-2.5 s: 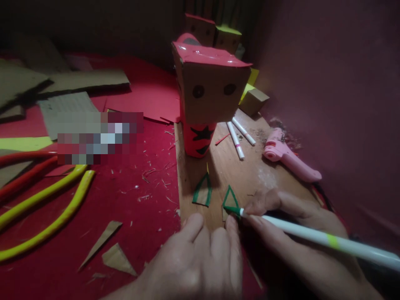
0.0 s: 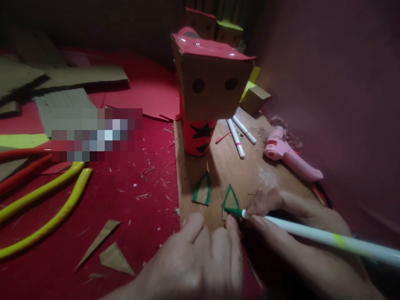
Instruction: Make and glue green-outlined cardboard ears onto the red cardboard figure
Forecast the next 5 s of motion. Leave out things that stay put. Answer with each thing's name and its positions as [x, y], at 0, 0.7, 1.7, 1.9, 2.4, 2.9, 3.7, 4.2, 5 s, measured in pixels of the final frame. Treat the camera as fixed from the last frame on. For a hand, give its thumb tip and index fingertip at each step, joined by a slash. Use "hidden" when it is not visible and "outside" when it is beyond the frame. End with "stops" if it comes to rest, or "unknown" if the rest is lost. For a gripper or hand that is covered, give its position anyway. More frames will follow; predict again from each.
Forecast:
white marker with green tip: [319, 237] [316, 231] [318, 235] [318, 237] [320, 241] [319, 240] [331, 234] [328, 234] [327, 257]
left hand: [223, 247]/[226, 227] [220, 242]/[230, 216] [220, 243]/[229, 221] [223, 240]/[229, 219] [223, 240]/[228, 224] [223, 239]/[227, 225] [217, 246]/[231, 217] [217, 235]/[232, 208] [219, 206]/[227, 201]
right hand: [251, 215]/[254, 227] [249, 208]/[250, 212] [251, 210]/[249, 216] [249, 212]/[250, 222] [249, 216]/[252, 232] [249, 216]/[253, 233] [262, 207]/[260, 203] [257, 209]/[255, 204] [254, 224]/[252, 230]

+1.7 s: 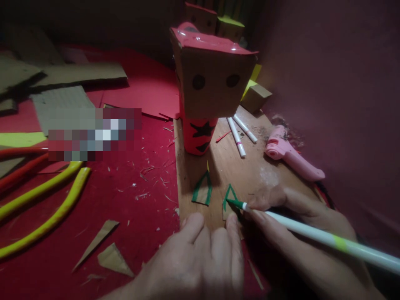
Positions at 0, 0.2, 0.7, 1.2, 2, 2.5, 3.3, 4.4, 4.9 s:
white marker with green tip: [321, 237] [321, 239] [323, 242] [322, 242] [335, 235] [331, 236] [330, 258] [320, 250] [322, 249]
left hand: [221, 244]/[229, 221] [224, 241]/[230, 219] [224, 241]/[228, 224] [224, 239]/[228, 225] [217, 246]/[232, 217] [217, 236]/[233, 208] [219, 206]/[228, 201] [215, 205]/[226, 206] [219, 205]/[226, 208]
right hand: [252, 210]/[250, 217] [250, 213]/[251, 223] [250, 216]/[253, 232] [250, 216]/[254, 234] [263, 208]/[261, 204] [258, 210]/[257, 204] [255, 224]/[253, 230] [249, 221]/[246, 232] [249, 220]/[249, 232]

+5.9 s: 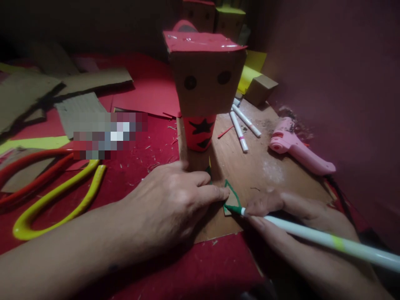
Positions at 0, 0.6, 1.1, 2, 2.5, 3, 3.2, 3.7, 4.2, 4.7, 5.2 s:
white marker with green tip: [319, 238] [326, 241] [321, 239] [323, 238] [329, 237] [334, 235] [327, 237] [338, 235] [347, 222] [325, 229] [319, 230]
left hand: [218, 199]/[226, 201] [220, 199]/[226, 201] [219, 200]/[225, 202] [217, 200]/[225, 201] [216, 200]/[225, 200] [213, 198]/[226, 199] [215, 200]/[226, 200] [215, 201]/[226, 200] [219, 236]/[237, 218] [218, 241]/[236, 213] [221, 241]/[237, 213]
right hand: [254, 212]/[252, 229] [253, 215]/[258, 234] [251, 216]/[254, 232] [250, 215]/[256, 234] [256, 216]/[262, 236] [259, 214]/[266, 235] [258, 217]/[263, 235] [261, 211]/[269, 228] [266, 200]/[272, 211] [253, 205]/[255, 215] [252, 206]/[250, 213]

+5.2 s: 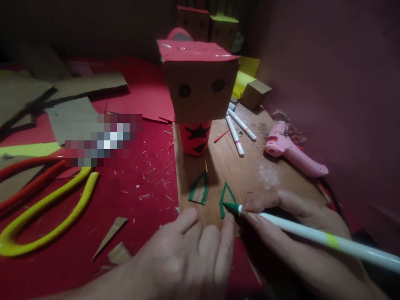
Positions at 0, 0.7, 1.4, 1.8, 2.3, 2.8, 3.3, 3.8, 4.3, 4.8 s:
white marker with green tip: [315, 235] [314, 237] [316, 232] [314, 232] [311, 226] [312, 222] [328, 221] [332, 224] [333, 224] [326, 224]
left hand: [219, 249]/[234, 219] [218, 243]/[233, 218] [218, 244]/[232, 210] [220, 241]/[233, 211] [222, 242]/[234, 210] [218, 245]/[232, 213] [217, 248]/[231, 216] [218, 243]/[234, 214] [217, 246]/[236, 216] [215, 239]/[231, 210]
right hand: [249, 211]/[247, 219] [249, 212]/[247, 224] [250, 208]/[248, 215] [247, 208]/[246, 214] [249, 204]/[245, 207] [247, 200]/[247, 204] [259, 196]/[260, 198] [262, 195]/[266, 197] [258, 198]/[262, 201] [258, 199]/[257, 205]

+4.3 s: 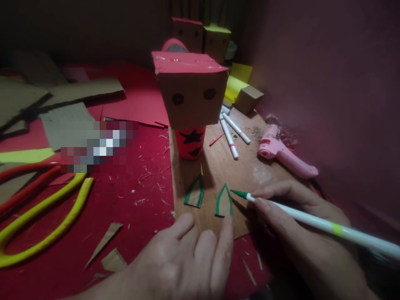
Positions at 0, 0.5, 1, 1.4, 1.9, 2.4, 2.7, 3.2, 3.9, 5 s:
white marker with green tip: [320, 223] [315, 224] [310, 222] [312, 224] [315, 226] [313, 224] [314, 226] [317, 229] [320, 236] [318, 229]
left hand: [212, 249]/[231, 218] [210, 242]/[227, 213] [212, 244]/[229, 212] [210, 241]/[228, 208] [210, 243]/[229, 212] stops
right hand: [251, 200]/[255, 203] [252, 201]/[251, 207] [249, 201]/[250, 208] [250, 203]/[250, 209] [251, 204]/[254, 212] [250, 203]/[253, 211] [251, 205]/[255, 215] [253, 210]/[258, 222] [256, 215]/[260, 232] [252, 207]/[257, 218]

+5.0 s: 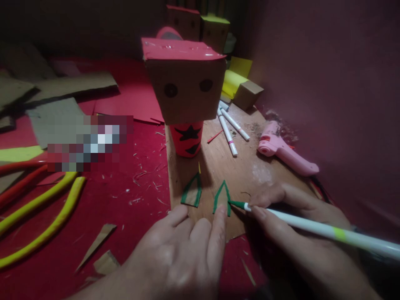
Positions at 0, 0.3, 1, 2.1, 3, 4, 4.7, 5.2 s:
white marker with green tip: [320, 229] [321, 233] [318, 227] [313, 225] [316, 225] [305, 218] [317, 218] [325, 223]
left hand: [206, 241]/[226, 211] [206, 240]/[225, 210] [208, 240]/[227, 210] [212, 242]/[227, 211] [210, 244]/[226, 211] [212, 241]/[226, 209] [209, 243]/[227, 210] [224, 272]/[236, 246]
right hand: [252, 206]/[256, 217] [251, 209]/[257, 223] [248, 203]/[255, 216] [246, 201]/[247, 208] [250, 200]/[253, 210] [243, 199]/[242, 200] [253, 190]/[254, 192] [260, 193]/[259, 190]

